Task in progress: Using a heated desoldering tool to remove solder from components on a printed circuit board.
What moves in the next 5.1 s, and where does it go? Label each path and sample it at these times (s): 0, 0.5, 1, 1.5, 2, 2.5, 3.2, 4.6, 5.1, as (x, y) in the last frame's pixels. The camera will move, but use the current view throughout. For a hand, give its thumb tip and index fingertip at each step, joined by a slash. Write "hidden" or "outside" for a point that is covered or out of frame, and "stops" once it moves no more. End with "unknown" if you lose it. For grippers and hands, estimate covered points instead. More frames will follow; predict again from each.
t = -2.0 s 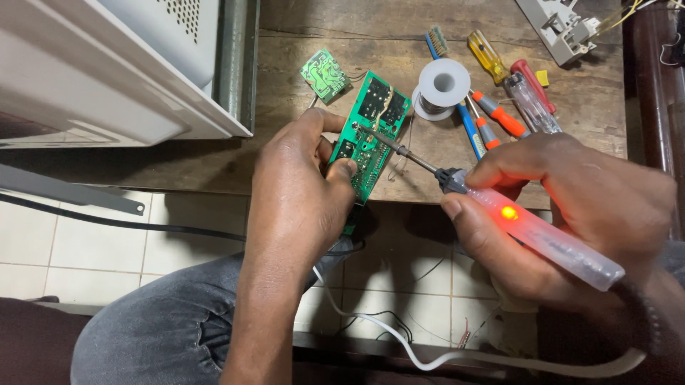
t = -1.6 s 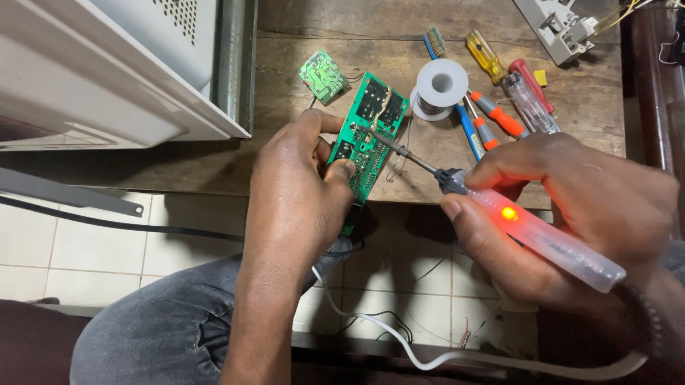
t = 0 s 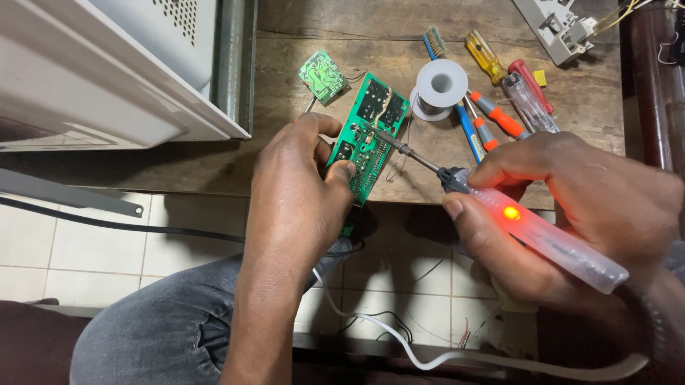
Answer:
soldering iron with translucent handle: (501, 209) (562, 177) (547, 173) (539, 172) (532, 171) (526, 171) (539, 179) (486, 210) (480, 205)
long green circuit board: (368, 139) (346, 110) (365, 125) (379, 131) (379, 130) (377, 131) (351, 115) (346, 139) (346, 138)
left hand: (342, 170)/(341, 137) (325, 148)/(329, 115) (352, 173)/(342, 154) (354, 181)/(366, 135) (353, 182)/(372, 137) (351, 181)/(374, 133) (337, 151)/(342, 112) (330, 156)/(328, 117) (329, 155)/(328, 117)
right hand: (457, 197)/(480, 177) (506, 184)/(537, 158) (499, 162)/(525, 146) (488, 170)/(507, 171) (487, 170)/(526, 147) (484, 169)/(520, 147) (491, 181)/(523, 159) (449, 212)/(466, 182) (442, 205)/(456, 190)

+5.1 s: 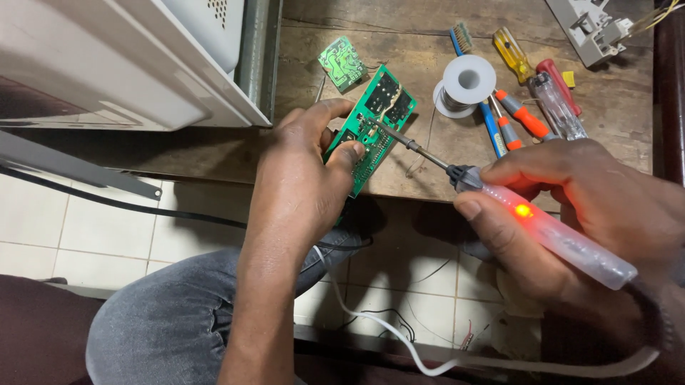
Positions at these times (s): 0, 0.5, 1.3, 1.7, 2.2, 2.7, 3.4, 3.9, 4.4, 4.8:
soldering iron with translucent handle: (510, 203) (511, 207) (502, 209) (498, 212) (495, 211) (492, 210) (492, 213) (490, 211) (495, 213) (499, 214)
right hand: (470, 202)/(483, 187) (466, 207)/(484, 206) (464, 207)/(479, 181) (460, 209)/(479, 184) (458, 210)/(474, 187) (455, 211)/(475, 185) (452, 208)/(476, 186) (447, 202)/(475, 189) (454, 208)/(476, 187) (456, 220)/(470, 197)

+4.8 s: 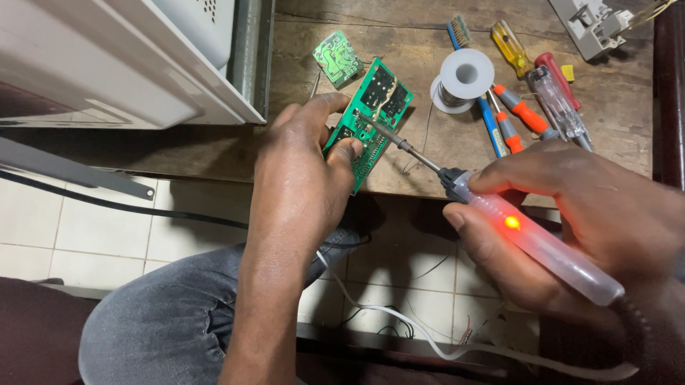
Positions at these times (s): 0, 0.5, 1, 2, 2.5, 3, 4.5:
right hand: (454, 219)/(468, 195) (452, 216)/(465, 188) (447, 205)/(473, 187) (452, 218)/(467, 189) (456, 221)/(467, 194) (454, 215)/(470, 185) (452, 227)/(464, 207)

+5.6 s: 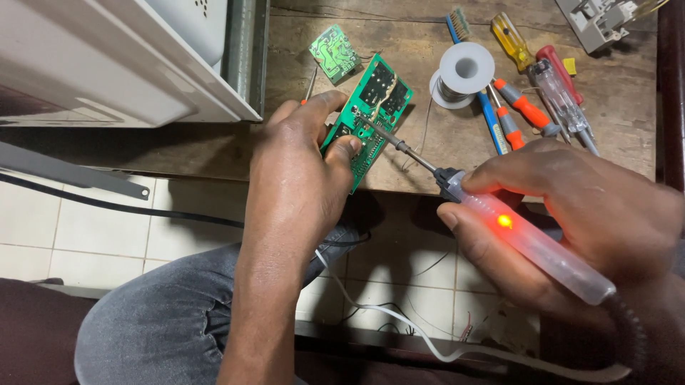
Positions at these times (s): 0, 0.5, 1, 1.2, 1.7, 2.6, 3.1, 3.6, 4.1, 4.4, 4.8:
right hand: (451, 220)/(464, 195) (457, 218)/(469, 187) (456, 216)/(472, 184) (457, 219)/(470, 186) (457, 220)/(468, 188) (455, 222)/(466, 190) (454, 218)/(466, 196) (456, 219)/(468, 189) stops

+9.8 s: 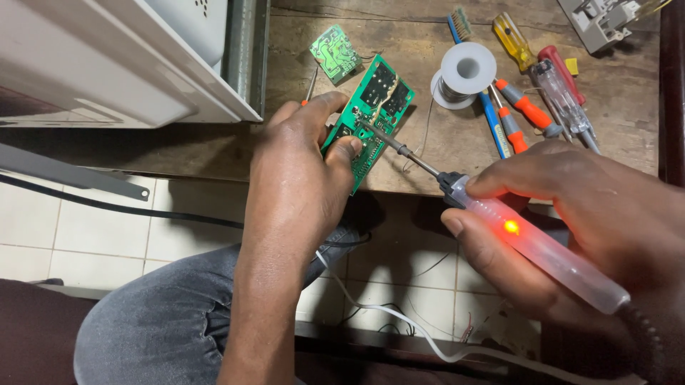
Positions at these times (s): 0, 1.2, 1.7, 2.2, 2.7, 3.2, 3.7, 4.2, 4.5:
right hand: (457, 221)/(468, 188) (462, 228)/(466, 207) (454, 221)/(468, 188) (453, 223)/(466, 189) (458, 226)/(467, 199) (458, 225)/(469, 195) (454, 224)/(467, 188) (458, 229)/(469, 205) (461, 231)/(468, 208)

